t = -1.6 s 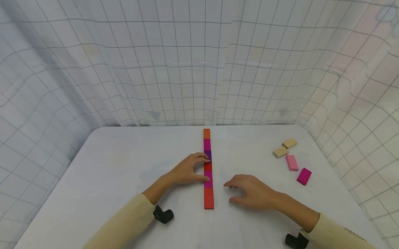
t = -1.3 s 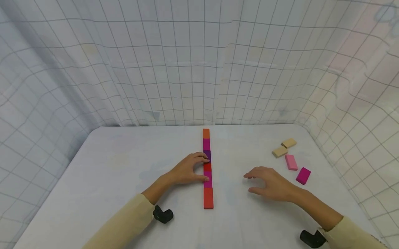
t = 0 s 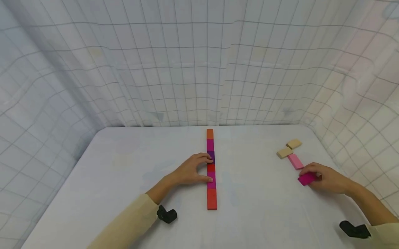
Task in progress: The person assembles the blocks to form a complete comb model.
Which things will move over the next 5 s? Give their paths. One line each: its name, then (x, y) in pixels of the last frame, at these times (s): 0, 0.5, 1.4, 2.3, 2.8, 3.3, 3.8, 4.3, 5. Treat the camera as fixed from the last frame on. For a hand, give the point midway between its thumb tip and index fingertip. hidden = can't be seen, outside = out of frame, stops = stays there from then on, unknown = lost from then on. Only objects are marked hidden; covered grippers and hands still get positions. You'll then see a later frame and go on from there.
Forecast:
magenta block: (307, 178) (303, 176) (271, 153) (246, 140) (236, 133) (225, 130) (221, 131) stops
left hand: (206, 171) (205, 161) (203, 139) stops
right hand: (297, 180) (292, 177) (261, 155) (236, 142) (227, 135) (218, 131) (214, 131) (213, 131) (217, 129)

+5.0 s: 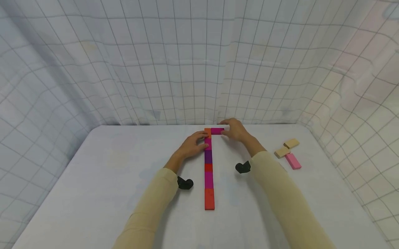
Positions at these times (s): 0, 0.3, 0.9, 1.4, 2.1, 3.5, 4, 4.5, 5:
light pink block: (293, 161) (293, 161) (293, 161) (293, 161) (293, 161) (295, 160) (289, 150) (270, 142) (248, 138)
right hand: (214, 128) (218, 127) (233, 129) (245, 133) (269, 143) (285, 161) (280, 151) (262, 142) (241, 139)

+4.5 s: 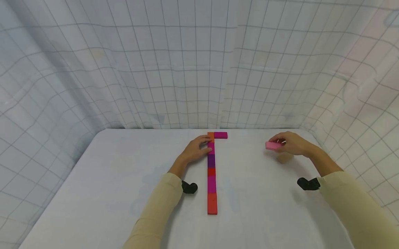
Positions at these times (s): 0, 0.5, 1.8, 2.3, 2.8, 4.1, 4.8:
light pink block: (274, 146) (252, 142) (221, 143) stops
right hand: (265, 147) (244, 143) (214, 143) (214, 143) (214, 143) (234, 141) (253, 146)

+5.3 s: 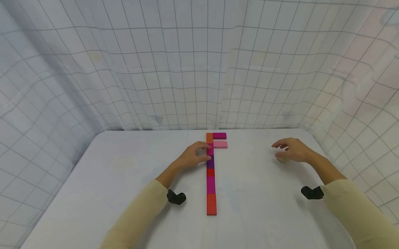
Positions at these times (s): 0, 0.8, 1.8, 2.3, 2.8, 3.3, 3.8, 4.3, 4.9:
plain wooden block: (282, 158) (283, 157) (269, 152) (257, 152) (246, 152) (230, 154) (222, 156) stops
right hand: (266, 151) (274, 158) (259, 154) (248, 153) (237, 153) (221, 154) (213, 156) stops

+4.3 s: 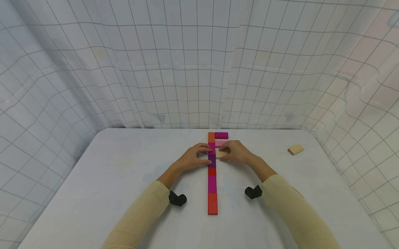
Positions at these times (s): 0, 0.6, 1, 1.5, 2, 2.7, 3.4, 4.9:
plain wooden block: (295, 149) (295, 149) (295, 149) (295, 149) (295, 149) (295, 150) (294, 151) (249, 157)
right hand: (213, 155) (213, 155) (218, 151) (248, 144) (269, 141) (287, 148) (283, 151) (239, 157)

